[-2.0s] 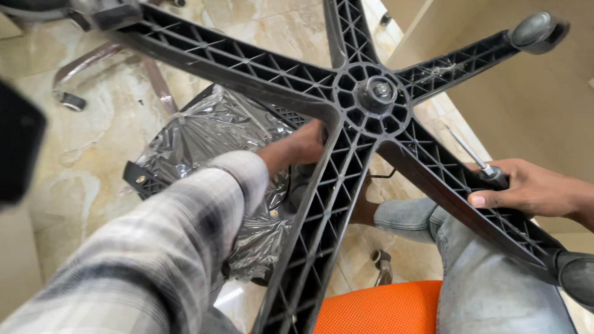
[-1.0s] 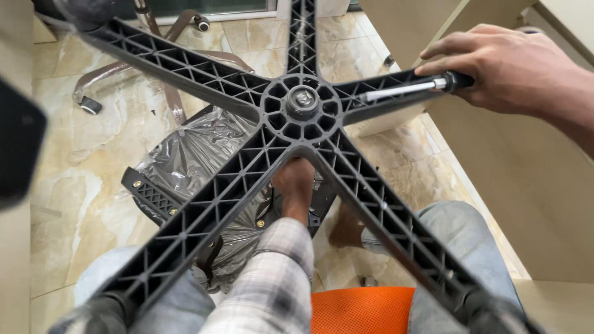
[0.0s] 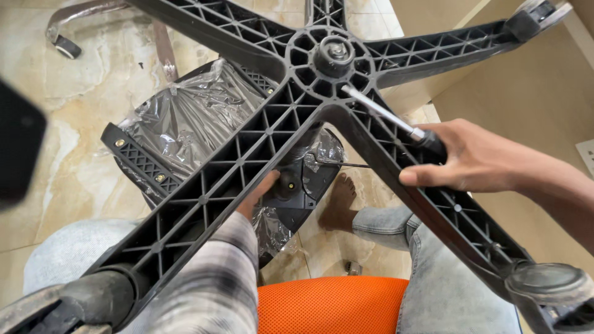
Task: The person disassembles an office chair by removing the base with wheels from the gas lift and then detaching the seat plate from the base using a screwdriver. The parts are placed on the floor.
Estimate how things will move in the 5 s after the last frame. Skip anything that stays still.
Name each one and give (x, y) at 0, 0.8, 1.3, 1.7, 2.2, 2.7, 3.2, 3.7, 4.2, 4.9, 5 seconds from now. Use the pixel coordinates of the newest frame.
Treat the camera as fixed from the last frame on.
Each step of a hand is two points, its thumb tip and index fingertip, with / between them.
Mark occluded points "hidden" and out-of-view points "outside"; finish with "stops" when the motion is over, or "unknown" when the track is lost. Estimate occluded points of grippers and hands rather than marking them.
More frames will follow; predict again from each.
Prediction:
black office chair with five-star wheeled base and plastic-wrapped seat: (320, 93) (294, 102) (267, 119) (255, 96) (234, 95) (211, 76) (235, 76) (257, 171) stops
black-handled screwdriver: (413, 133) (376, 151) (367, 155) (352, 135) (322, 125) (297, 83) (313, 115) (338, 193) (330, 218) (323, 206) (325, 208)
small brass bolt: hidden hidden hidden (238, 192) (230, 195) (249, 185) (254, 189) (262, 210) (276, 245) stops
left hand: (317, 151)/(296, 148) (300, 136)/(290, 122) (277, 148)/(274, 144) (260, 131)/(256, 131) (238, 138)/(233, 140) (215, 120)/(208, 125) (236, 112)/(218, 117) (247, 181)/(252, 187) (244, 207)/(175, 206) (238, 223)/(224, 219) (272, 233)/(268, 231)
right hand: (402, 177)/(415, 158) (352, 153)/(347, 161) (346, 165)/(342, 169) (333, 136)/(325, 142) (307, 125)/(300, 125) (284, 90)/(277, 92) (314, 130)/(312, 130) (343, 200)/(340, 204) (341, 224)/(333, 219) (333, 214)/(333, 203) (334, 217)/(335, 202)

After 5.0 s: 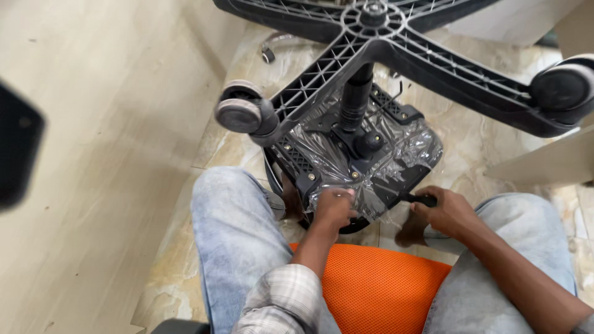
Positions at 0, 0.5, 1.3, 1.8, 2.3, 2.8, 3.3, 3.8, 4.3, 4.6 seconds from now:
black-handled screwdriver: (407, 198) (388, 191) (391, 196) (391, 194) (374, 187) (374, 181) (368, 171) (364, 166) (370, 155) (371, 158)
left hand: (352, 189)/(349, 191) (369, 186)/(366, 193) (379, 188)/(379, 194) (380, 190)/(382, 195) (362, 192)/(367, 194) (367, 185)/(370, 168) (365, 179)/(368, 170) (367, 177)/(363, 161) (369, 162)/(369, 152) (372, 162)/(371, 145)
right hand: (413, 206)/(419, 197) (398, 200)/(401, 190) (388, 198)/(399, 203) (386, 195)/(396, 200) (374, 182)/(389, 191) (378, 196)/(384, 173) (365, 179)/(372, 170) (363, 172)/(368, 158) (368, 162)/(372, 148) (369, 163)/(371, 145)

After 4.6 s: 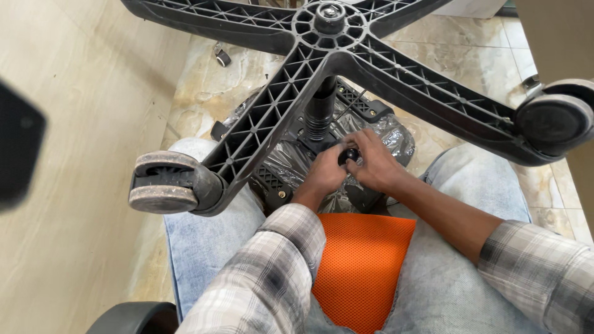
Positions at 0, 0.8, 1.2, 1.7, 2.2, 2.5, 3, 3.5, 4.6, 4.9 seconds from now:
black-handled screwdriver: (348, 157) (341, 163) (345, 163) (344, 160) (347, 165) (345, 163) (340, 167) (341, 166) (334, 166) (340, 170)
left hand: (349, 161)/(347, 144) (346, 170)/(338, 155) (347, 167)/(347, 156) (345, 165)/(346, 149) (352, 170)/(352, 158) (347, 166)/(345, 159) (342, 171)/(344, 162) (342, 174)/(338, 169) (338, 162)/(338, 163) (332, 168)/(338, 173)
right hand: (346, 163)/(346, 144) (342, 175)/(339, 156) (348, 168)/(345, 156) (347, 168)/(344, 152) (349, 174)/(348, 157) (342, 167)/(344, 154) (339, 174)/(342, 160) (341, 171)/(342, 159) stops

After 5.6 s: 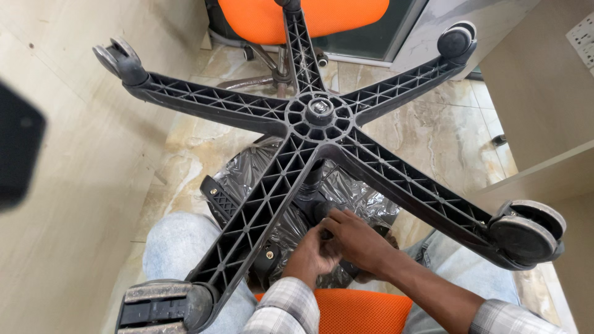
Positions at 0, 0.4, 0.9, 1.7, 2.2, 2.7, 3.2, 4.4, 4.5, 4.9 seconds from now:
black-handled screwdriver: (327, 236) (335, 235) (335, 231) (332, 239) (334, 242) (339, 231) (338, 212) (348, 201) stops
left hand: (324, 223)/(332, 234) (335, 218)/(343, 227) (329, 222)/(336, 233) (328, 233)/(336, 243) (331, 235)/(338, 240) (338, 238)/(340, 225) (341, 218)/(337, 202) (348, 215)/(341, 195) (351, 214)/(348, 192) (349, 213)/(348, 193)
right hand: (329, 248)/(322, 229) (333, 238)/(331, 222) (336, 236)/(335, 221) (335, 243)/(329, 227) (333, 251)/(327, 221) (353, 240)/(337, 225) (338, 218)/(341, 197) (343, 208)/(348, 188) stops

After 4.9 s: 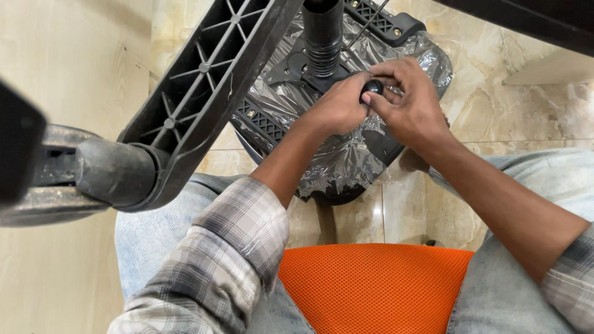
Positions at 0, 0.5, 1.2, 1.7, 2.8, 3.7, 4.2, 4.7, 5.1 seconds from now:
black-handled screwdriver: (369, 91) (373, 88) (376, 88) (375, 89) (371, 92) (366, 92) (385, 88) (411, 95) (401, 112)
left hand: (376, 105)/(374, 78) (370, 99)/(364, 84) (373, 99)/(376, 79) (370, 98)/(366, 82) (367, 102)/(364, 84) (376, 109)/(369, 85) (352, 123)/(349, 105) (335, 139)/(343, 125) (337, 138)/(336, 125)
right hand: (361, 97)/(368, 73) (367, 97)/(374, 81) (374, 95)/(376, 74) (371, 98)/(375, 81) (366, 103)/(368, 85) (364, 95)/(361, 76) (398, 72)/(400, 53) (450, 48)/(450, 63) (443, 100)/(435, 107)

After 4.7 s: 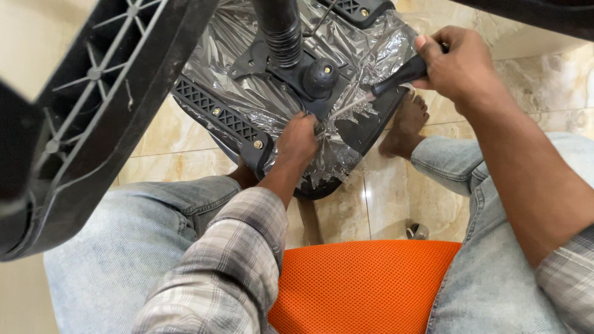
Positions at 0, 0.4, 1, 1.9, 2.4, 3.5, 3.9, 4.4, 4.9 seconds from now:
black-handled screwdriver: (382, 88) (374, 106) (374, 144) (372, 118) (366, 118) outside outside hidden hidden
small brass bolt: (318, 127) (313, 128) (314, 126) (315, 125) hidden (535, 264) outside outside hidden
left hand: (310, 137)/(317, 122) (312, 136)/(311, 122) (308, 130)/(315, 116) (319, 124)/(316, 124) (329, 118)/(327, 108) (527, 261)/(544, 254) outside unknown
right hand: (418, 37)/(420, 52) (416, 90)/(408, 98) (404, 145)/(390, 149) (394, 127)/(379, 134) (358, 142)/(368, 144) (558, 272)/(552, 254) outside outside unknown

